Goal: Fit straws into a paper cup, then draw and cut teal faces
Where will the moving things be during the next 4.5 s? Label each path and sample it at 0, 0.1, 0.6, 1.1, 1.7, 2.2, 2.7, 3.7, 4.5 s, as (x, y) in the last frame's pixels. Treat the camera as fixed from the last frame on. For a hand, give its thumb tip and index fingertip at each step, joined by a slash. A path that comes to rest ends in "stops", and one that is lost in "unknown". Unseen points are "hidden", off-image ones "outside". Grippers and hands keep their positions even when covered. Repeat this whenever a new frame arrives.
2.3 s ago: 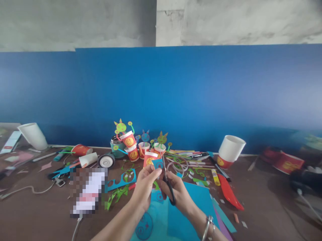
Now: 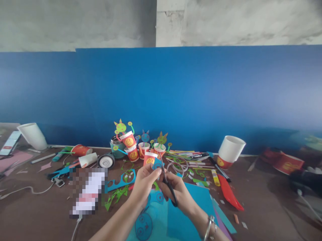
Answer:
left hand: (163, 169)/(162, 173) (163, 168)/(163, 171) (163, 170)/(162, 172) (162, 170)/(161, 172) (160, 168)/(160, 171) (159, 166)/(157, 171) stops

